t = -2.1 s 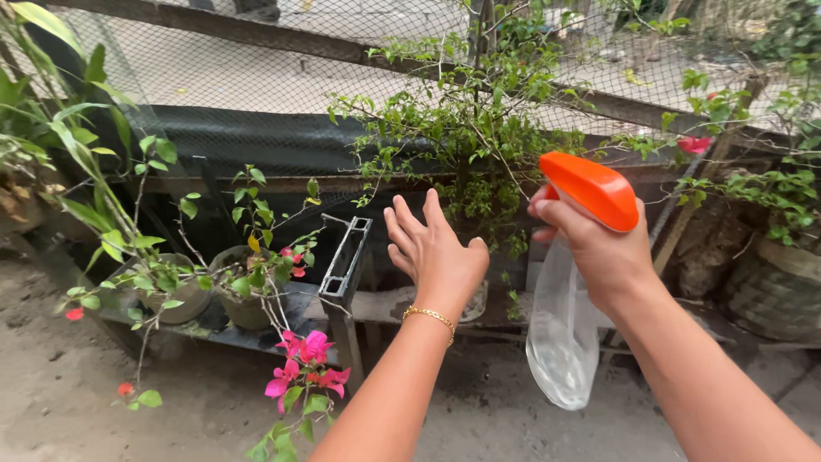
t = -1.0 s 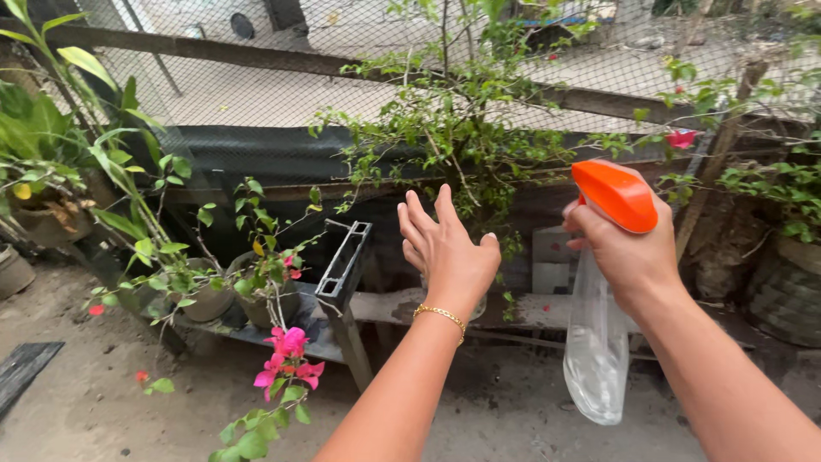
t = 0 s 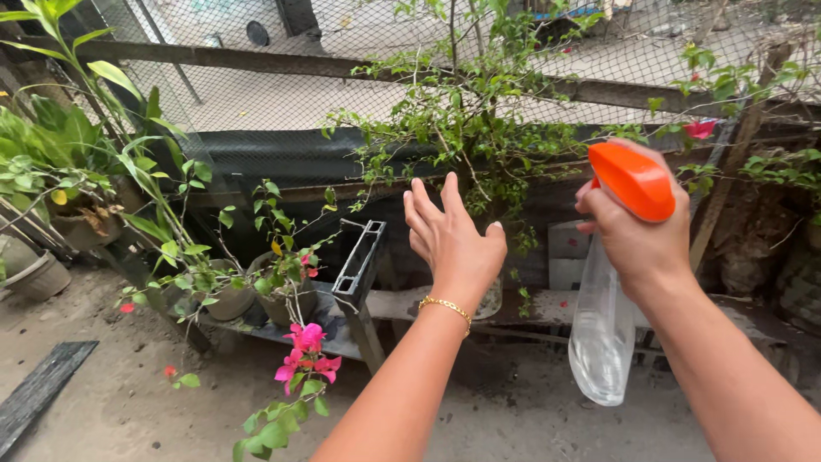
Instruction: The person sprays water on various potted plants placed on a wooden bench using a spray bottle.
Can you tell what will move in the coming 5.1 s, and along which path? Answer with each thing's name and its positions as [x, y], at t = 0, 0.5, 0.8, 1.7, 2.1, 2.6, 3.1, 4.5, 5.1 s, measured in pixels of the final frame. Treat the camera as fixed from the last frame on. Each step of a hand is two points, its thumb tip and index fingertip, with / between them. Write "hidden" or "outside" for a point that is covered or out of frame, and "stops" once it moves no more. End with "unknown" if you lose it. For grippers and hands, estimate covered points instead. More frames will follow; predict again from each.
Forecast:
clear spray bottle with orange top: [609, 269] [532, 260] [488, 257] [352, 304] [320, 298] [302, 298] [286, 313] [297, 309] [274, 308]
left hand: [497, 229]/[448, 177] [432, 226]/[388, 178] [397, 233]/[356, 191] [268, 257]/[227, 228] [232, 269]/[194, 242] [214, 268]/[177, 242] [189, 276]/[153, 250] [201, 275]/[167, 248] [232, 274]/[213, 235]
right hand: [589, 189]/[606, 143] [515, 179]/[530, 152] [473, 180]/[492, 155] [306, 250]/[313, 246] [281, 237]/[289, 229] [262, 232]/[270, 225] [242, 257]/[248, 253] [256, 250]/[264, 243] [227, 248]/[249, 241]

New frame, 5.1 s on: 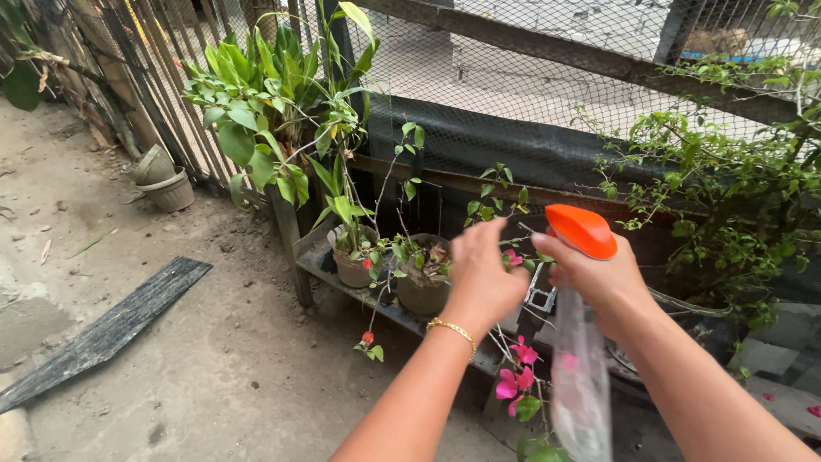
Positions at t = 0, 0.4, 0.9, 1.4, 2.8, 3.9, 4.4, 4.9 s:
clear spray bottle with orange top: [579, 327] [517, 315] [434, 315] [419, 325] [465, 352] [497, 360] [471, 368] [430, 351]
left hand: [520, 269]/[499, 218] [538, 270]/[525, 204] [462, 264]/[437, 251] [441, 274]/[423, 263] [487, 305]/[464, 284] [517, 309]/[496, 293] [494, 318]/[468, 306] [454, 307]/[428, 291]
right hand: [538, 240]/[549, 237] [495, 242]/[498, 235] [493, 258]/[529, 220] [506, 261]/[546, 226] [563, 268]/[587, 231] [586, 276]/[605, 240] [564, 279]/[580, 247] [527, 274]/[549, 248]

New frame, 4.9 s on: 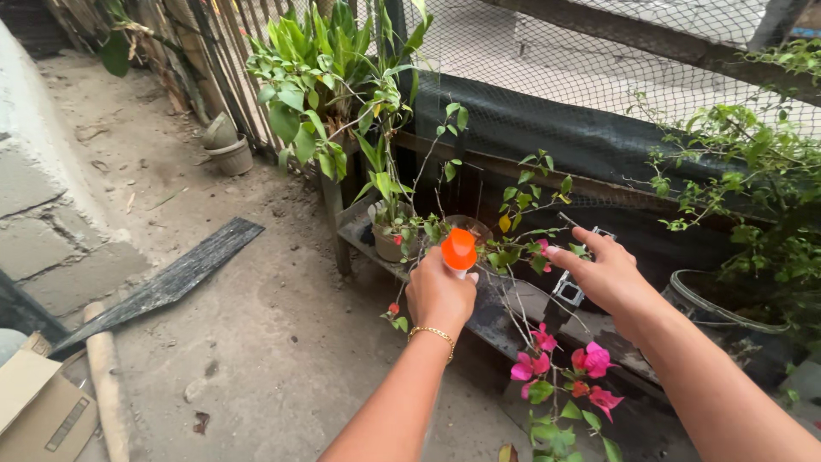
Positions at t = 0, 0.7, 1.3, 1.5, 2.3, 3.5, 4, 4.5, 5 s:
clear spray bottle with orange top: [450, 316] [443, 302] [382, 284] [358, 276] [291, 252] [295, 223] [292, 197] [283, 162] [266, 153]
left hand: [476, 278]/[453, 261] [471, 272]/[456, 254] [411, 250]/[400, 230] [390, 242]/[377, 227] [314, 194]/[304, 195] [324, 164]/[314, 164] [313, 143]/[308, 146] [308, 120]/[298, 113] [290, 109]/[282, 104]
right hand: [550, 252]/[577, 230] [530, 243]/[559, 225] [464, 221]/[494, 205] [442, 210]/[472, 198] [386, 198]/[418, 183] [391, 168]/[419, 138] [389, 93]/[419, 92] [357, 121]/[406, 90] [326, 118]/[369, 94]

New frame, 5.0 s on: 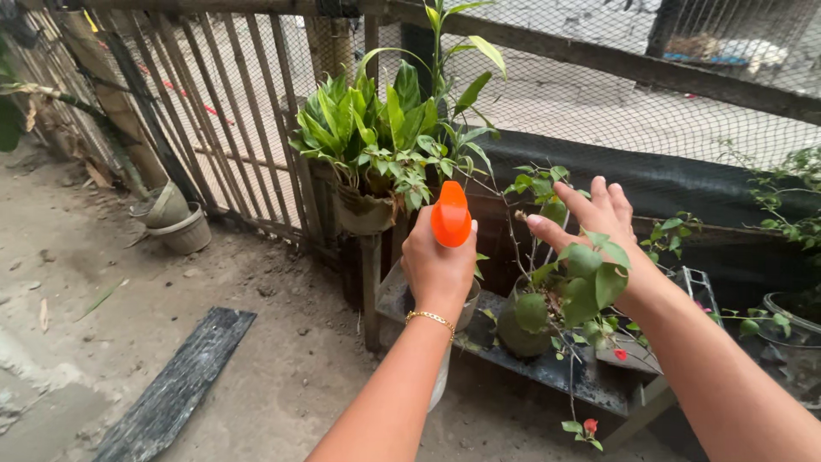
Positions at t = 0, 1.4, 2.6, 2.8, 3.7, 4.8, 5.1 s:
clear spray bottle with orange top: [443, 287] [365, 253] [343, 239] [330, 235] [288, 227] [294, 224] [301, 221]
left hand: [476, 223]/[454, 216] [386, 188]/[365, 183] [355, 166]/[339, 175] [342, 164]/[327, 171] [299, 153]/[291, 164] [322, 161]/[311, 164] [331, 161]/[319, 161]
right hand: [529, 229]/[558, 187] [430, 208]/[450, 160] [420, 201]/[441, 160] [402, 200]/[422, 157] [354, 194]/[381, 151] [368, 209]/[404, 165] [379, 206]/[415, 165]

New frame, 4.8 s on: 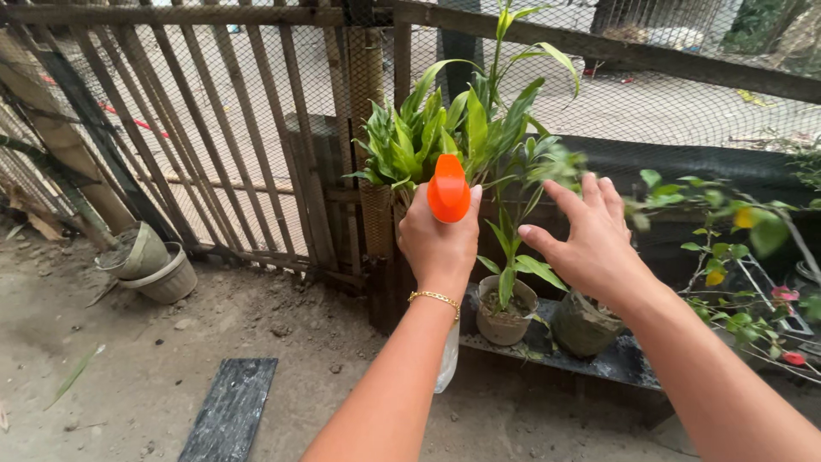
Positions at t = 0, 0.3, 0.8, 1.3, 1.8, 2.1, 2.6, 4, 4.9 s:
clear spray bottle with orange top: [445, 267] [453, 262] [468, 273] [494, 259] [540, 253] [551, 260] [560, 267] [499, 267] [536, 305]
left hand: [478, 190]/[453, 193] [488, 188]/[463, 189] [505, 199]/[480, 197] [544, 182]/[513, 185] [514, 194]/[471, 164] [487, 210]/[434, 165] [476, 214]/[431, 172] [426, 223]/[379, 179] [446, 236]/[400, 190]
right hand: [522, 236]/[548, 182] [535, 231]/[562, 180] [540, 225]/[561, 175] [495, 247]/[500, 181] [535, 183]/[542, 171] [535, 191]/[536, 173] [542, 187]/[549, 178] [460, 184]/[466, 181] [487, 219]/[493, 228]

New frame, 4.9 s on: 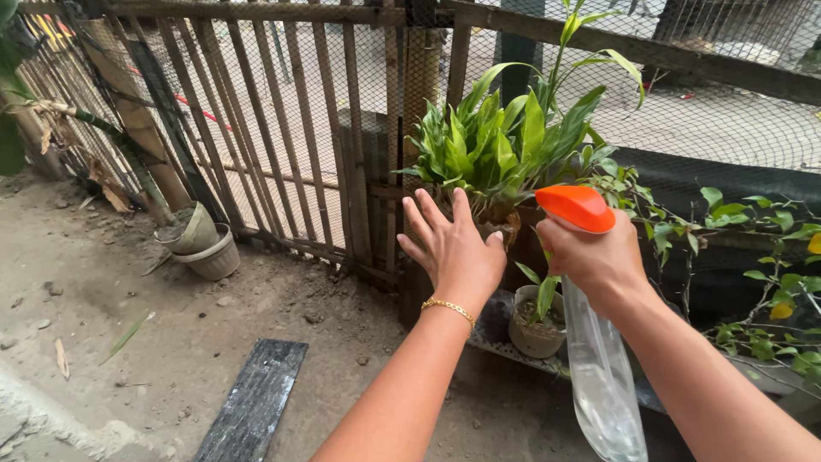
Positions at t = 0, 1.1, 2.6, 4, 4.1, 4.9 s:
clear spray bottle with orange top: [590, 318] [631, 297] [680, 252] [591, 222] [582, 225] [533, 245]
left hand: [498, 240]/[454, 190] [532, 239]/[489, 188] [561, 201]/[516, 164] [497, 184]/[454, 144] [489, 185]/[446, 146] [454, 193]/[414, 153]
right hand: [543, 226]/[549, 235] [611, 204]/[615, 194] [658, 168]/[655, 160] [570, 141]/[570, 137] [560, 143]/[560, 141] [499, 169]/[502, 169]

